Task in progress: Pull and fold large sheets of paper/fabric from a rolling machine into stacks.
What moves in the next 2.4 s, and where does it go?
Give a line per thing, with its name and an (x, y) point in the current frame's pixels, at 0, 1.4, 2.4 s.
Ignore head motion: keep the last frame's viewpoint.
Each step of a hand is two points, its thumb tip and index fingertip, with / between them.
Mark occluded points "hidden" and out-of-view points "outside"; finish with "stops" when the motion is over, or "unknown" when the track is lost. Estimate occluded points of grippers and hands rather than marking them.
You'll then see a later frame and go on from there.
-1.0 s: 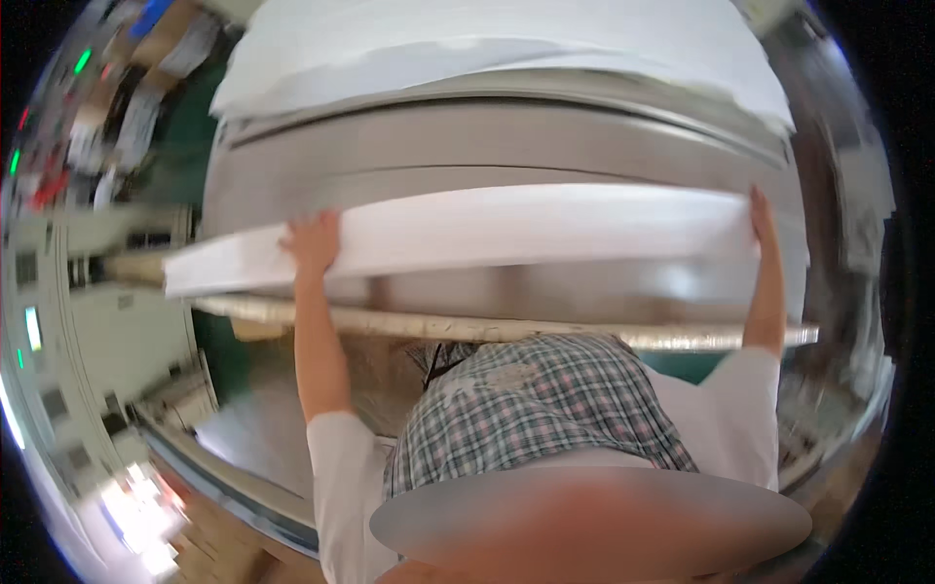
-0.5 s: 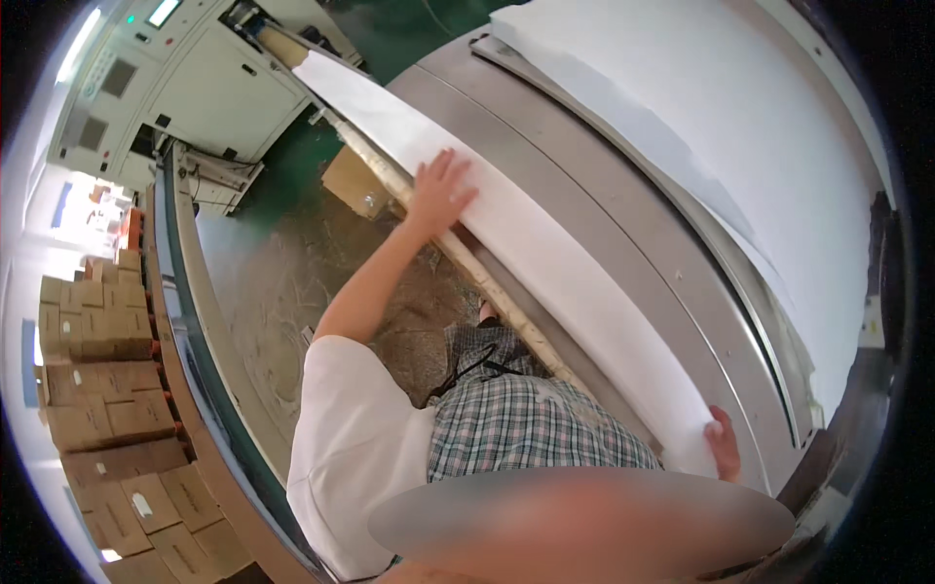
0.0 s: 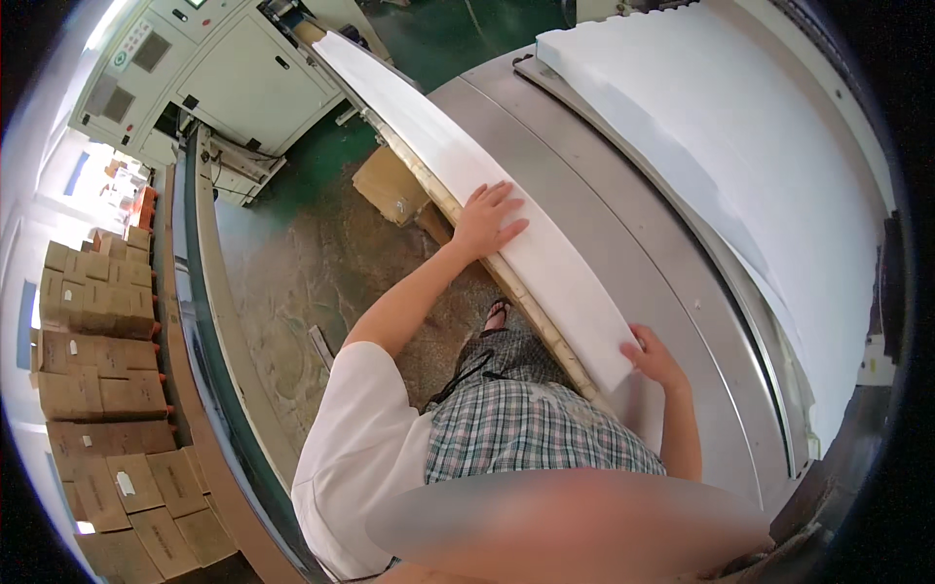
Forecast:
long folded white paper stack: (459, 164) (357, 38) (357, 38)
large white paper sheet: (752, 139) (702, 139) (717, 148)
left hand: (521, 222)/(520, 202) (564, 36)/(564, 36) (620, 83)/(614, 78)
right hand: (625, 347)/(624, 332) (654, 255)/(655, 261) (654, 253)/(655, 260)

